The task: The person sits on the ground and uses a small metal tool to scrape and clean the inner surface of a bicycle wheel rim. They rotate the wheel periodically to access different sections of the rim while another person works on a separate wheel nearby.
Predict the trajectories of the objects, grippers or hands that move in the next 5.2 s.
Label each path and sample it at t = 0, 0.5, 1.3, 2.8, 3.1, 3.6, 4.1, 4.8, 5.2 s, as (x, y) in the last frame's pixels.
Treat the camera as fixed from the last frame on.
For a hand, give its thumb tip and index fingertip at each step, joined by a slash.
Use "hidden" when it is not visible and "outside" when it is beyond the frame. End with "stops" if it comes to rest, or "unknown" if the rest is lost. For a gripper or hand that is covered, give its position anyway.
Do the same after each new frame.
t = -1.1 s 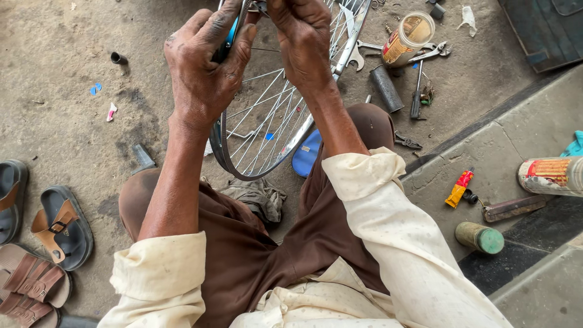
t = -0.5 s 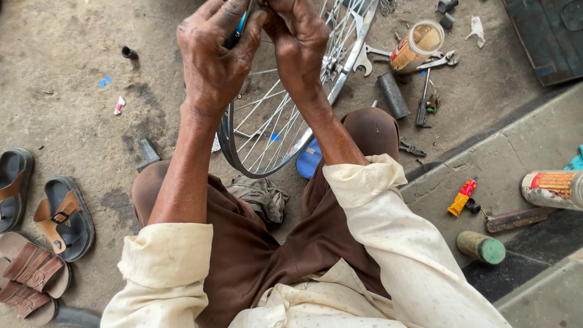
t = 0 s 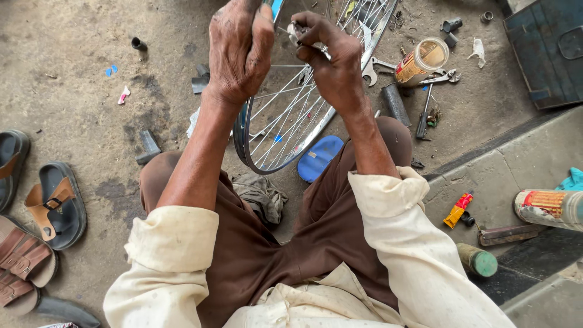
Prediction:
silver spoked bicycle wheel rim: (305, 71) (307, 69) (323, 53) (310, 73) (307, 70) (324, 35) (322, 38) (323, 40) (320, 43)
small round metal spoke tool: (295, 34) (281, 36) (296, 36) (275, 44) (268, 43) hidden hidden hidden hidden
left hand: (266, 16)/(269, 4) (258, 20)/(261, 14) (276, 12)/outside (254, 29)/outside (246, 20)/outside (294, 21)/outside (314, 19)/outside stops
right hand: (298, 45)/(295, 27) (289, 36)/(282, 24) (289, 39)/(291, 17) (281, 32)/(279, 30) (277, 56)/(271, 38) (296, 29)/(289, 26) (298, 38)/(294, 16) (296, 37)/(293, 23) (293, 38)/(294, 26)

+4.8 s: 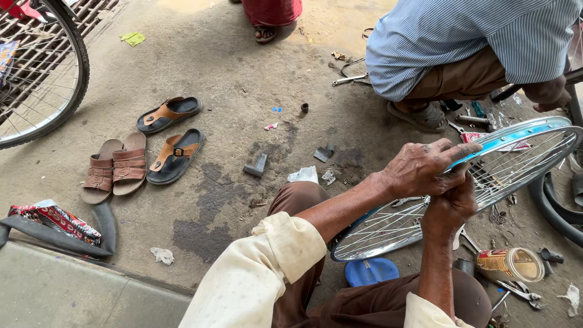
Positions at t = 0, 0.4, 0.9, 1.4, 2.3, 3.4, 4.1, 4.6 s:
silver spoked bicycle wheel rim: (460, 189) (457, 189) (457, 193) (463, 194) (460, 189) (463, 195) (469, 205) (469, 208)
small round metal spoke tool: hidden hidden hidden (458, 194) hidden (479, 179) (472, 188) (468, 195)
left hand: (465, 173)/(479, 142) (464, 172)/(480, 141) (463, 176)/(478, 145) (471, 178)/(484, 139) (474, 170)/(493, 132) (464, 191)/(488, 158) (456, 200)/(489, 169) (458, 205)/(487, 177)
right hand: (441, 175)/(446, 166) (439, 174)/(445, 168) (444, 174)/(451, 166) (452, 171)/(458, 170) (450, 176)/(469, 160) (482, 185)/(486, 183) (478, 194)/(492, 186) (495, 186)/(483, 185)

